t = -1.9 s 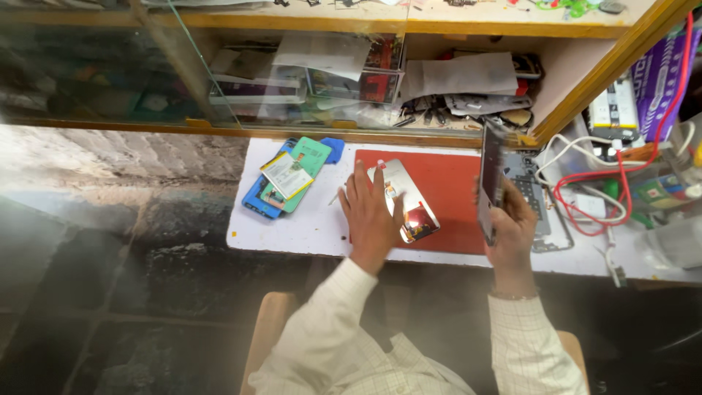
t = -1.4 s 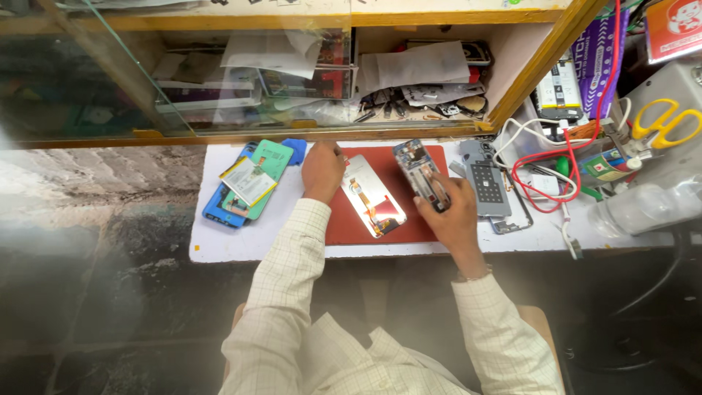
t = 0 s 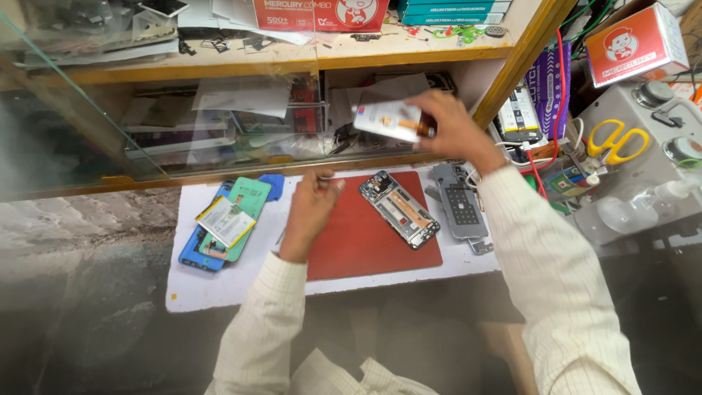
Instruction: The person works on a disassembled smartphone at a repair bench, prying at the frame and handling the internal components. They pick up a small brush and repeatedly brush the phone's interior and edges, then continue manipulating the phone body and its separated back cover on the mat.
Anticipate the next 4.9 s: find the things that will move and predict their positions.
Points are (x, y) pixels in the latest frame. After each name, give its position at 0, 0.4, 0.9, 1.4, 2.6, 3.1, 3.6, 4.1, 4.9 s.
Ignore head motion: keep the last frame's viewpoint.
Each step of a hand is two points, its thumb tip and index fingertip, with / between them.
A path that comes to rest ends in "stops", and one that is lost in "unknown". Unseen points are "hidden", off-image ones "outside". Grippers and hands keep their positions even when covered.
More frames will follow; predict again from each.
grey phone chassis with black patch: (398, 210) (398, 210) (398, 210) (392, 208) (242, 226) (203, 253) (144, 298) (238, 268) (342, 211)
silver-backed display panel with flex cable: (394, 121) (389, 89) (405, 88) stops
light blue back cover with grey inside: (461, 202) (461, 202) (461, 202) (461, 202) (462, 187) (552, 174) (498, 206) (382, 201) (434, 200)
left hand: (341, 185)/(332, 176) (345, 221)/(342, 213) (345, 220)/(340, 213) (331, 230)/(325, 221) (209, 215)/(193, 201) (169, 244)/(161, 229) (97, 299)/(86, 284) (208, 259)/(191, 241) (330, 189)/(326, 177)
right hand: (415, 149)/(407, 105) (410, 103)/(394, 72) (403, 138)/(406, 112) (390, 229)/(399, 203) (481, 201)/(483, 192) (580, 199)/(576, 184) (525, 231)/(523, 212) (405, 234)/(405, 210) (467, 231)/(475, 214)

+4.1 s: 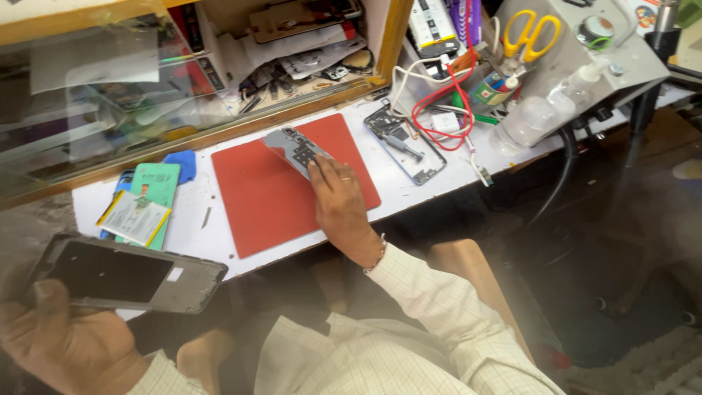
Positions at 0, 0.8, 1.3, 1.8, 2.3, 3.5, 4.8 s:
grey phone chassis with black patch: (129, 275) (263, 175) (269, 170) (272, 174) (270, 170) (261, 172) (261, 172)
light blue back cover with grey inside: (304, 155) (363, 140) stops
small thin metal scraping tool: hidden hidden hidden (469, 183) (307, 160) (239, 130) (235, 129)
left hand: (56, 284)/(24, 269) (225, 156)/(218, 143) (245, 147)/(235, 133) (246, 148)/(247, 134) (200, 143)/(246, 115) (203, 148)/(239, 124) (204, 152)/(237, 125)
right hand: (321, 187)/(314, 161) (392, 167)/(396, 147) (472, 179)/(465, 161) (458, 190)/(456, 185) (298, 161)/(295, 151) (242, 134)/(241, 129) (241, 132)/(240, 127)

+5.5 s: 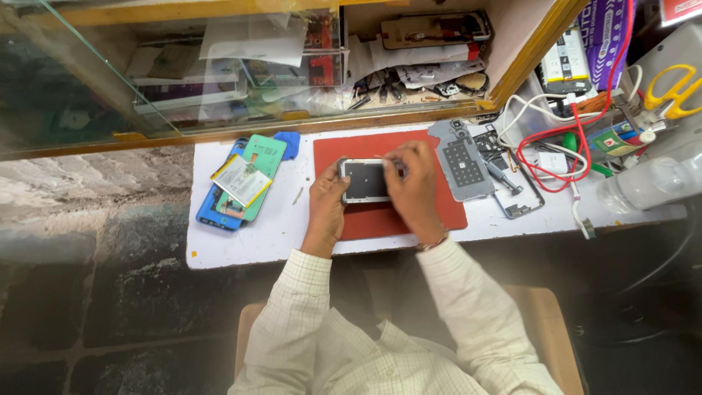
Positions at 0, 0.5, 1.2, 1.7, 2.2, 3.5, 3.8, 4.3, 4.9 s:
small thin metal scraping tool: (383, 158) (346, 168) (344, 168) (343, 168) (342, 168) (394, 167) (417, 166) (432, 165) (347, 172)
right hand: (385, 163)/(388, 160) (349, 171)/(349, 165) (345, 172)/(345, 165) (343, 170)/(345, 166) (343, 171)/(346, 165) (392, 169)/(393, 163) (415, 168)/(416, 163) (429, 167)/(431, 163) (347, 178)/(349, 173)

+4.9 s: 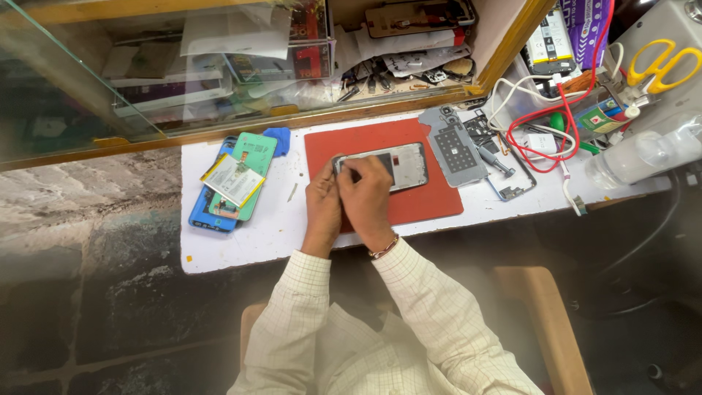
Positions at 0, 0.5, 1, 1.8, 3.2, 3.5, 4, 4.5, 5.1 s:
grey phone chassis with black patch: (381, 171) (379, 172) (380, 171) (382, 172) (399, 165) (391, 165) (384, 164) stops
small thin metal scraping tool: (343, 163) (337, 163) (339, 163) (428, 148) hidden hidden (385, 116) (381, 116) (378, 117)
left hand: (343, 174)/(346, 156) (341, 172)/(345, 156) (343, 176)/(345, 158) (349, 179)/(346, 156) (349, 167)/(362, 162) (345, 110)/(387, 111) (342, 122)/(376, 112) stops
right hand: (343, 169)/(345, 164) (339, 171)/(341, 165) (338, 164)/(343, 162) (424, 150)/(427, 145) (425, 118)/(426, 114) (384, 113)/(383, 106) (385, 121)/(388, 118) (381, 121)/(382, 115) (377, 123)/(378, 119)

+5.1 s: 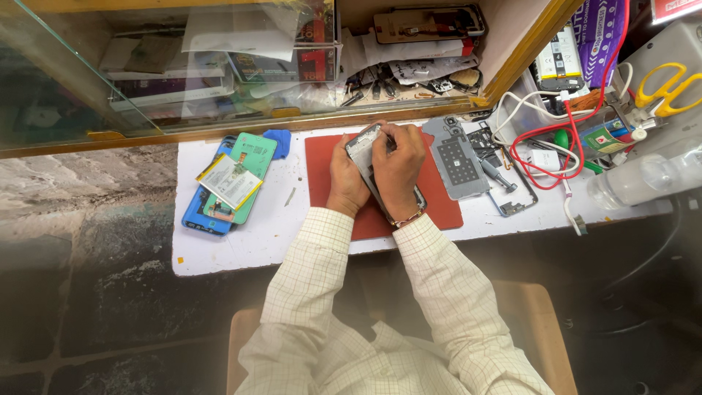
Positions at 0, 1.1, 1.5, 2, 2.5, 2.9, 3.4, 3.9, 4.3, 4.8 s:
grey phone chassis with black patch: (383, 174) (375, 187) stops
small thin metal scraping tool: (383, 127) (364, 142) (357, 139) (356, 140) (356, 140) (356, 139) (356, 139) (354, 141) hidden hidden
left hand: (345, 135)/(380, 124) (344, 130)/(377, 134) (345, 129)/(370, 134) (345, 131)/(368, 137) (345, 132)/(368, 137) (344, 132)/(370, 138) (344, 132)/(369, 138) (344, 133)/(367, 138) (346, 133)/(372, 139) (348, 134)/(385, 139)
right hand: (382, 133)/(383, 129) (366, 147)/(365, 134) (360, 142)/(360, 134) (359, 144)/(359, 137) (360, 145)/(358, 136) (360, 144)/(359, 137) (360, 145)/(360, 138) (359, 147)/(356, 138) (374, 146)/(368, 136) (398, 140)/(391, 129)

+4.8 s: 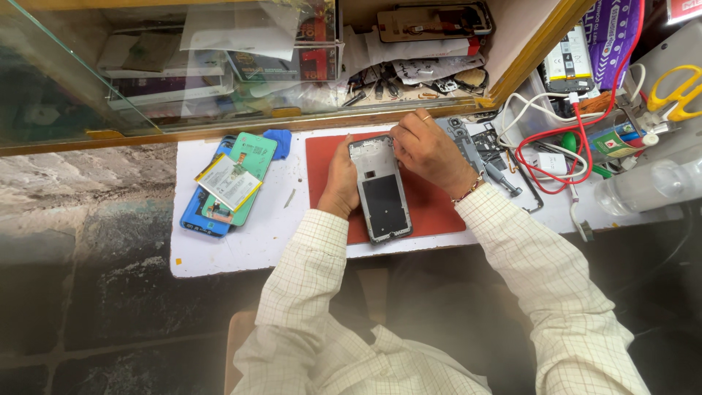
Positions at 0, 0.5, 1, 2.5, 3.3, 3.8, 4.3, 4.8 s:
left hand: (349, 136)/(386, 142) (346, 134)/(374, 140) (348, 137)/(381, 141) (346, 131)/(392, 129) stops
right hand: (399, 144)/(393, 133) (370, 147)/(365, 139) (391, 141)/(390, 134) (368, 163)/(366, 152) (364, 155)/(366, 148) stops

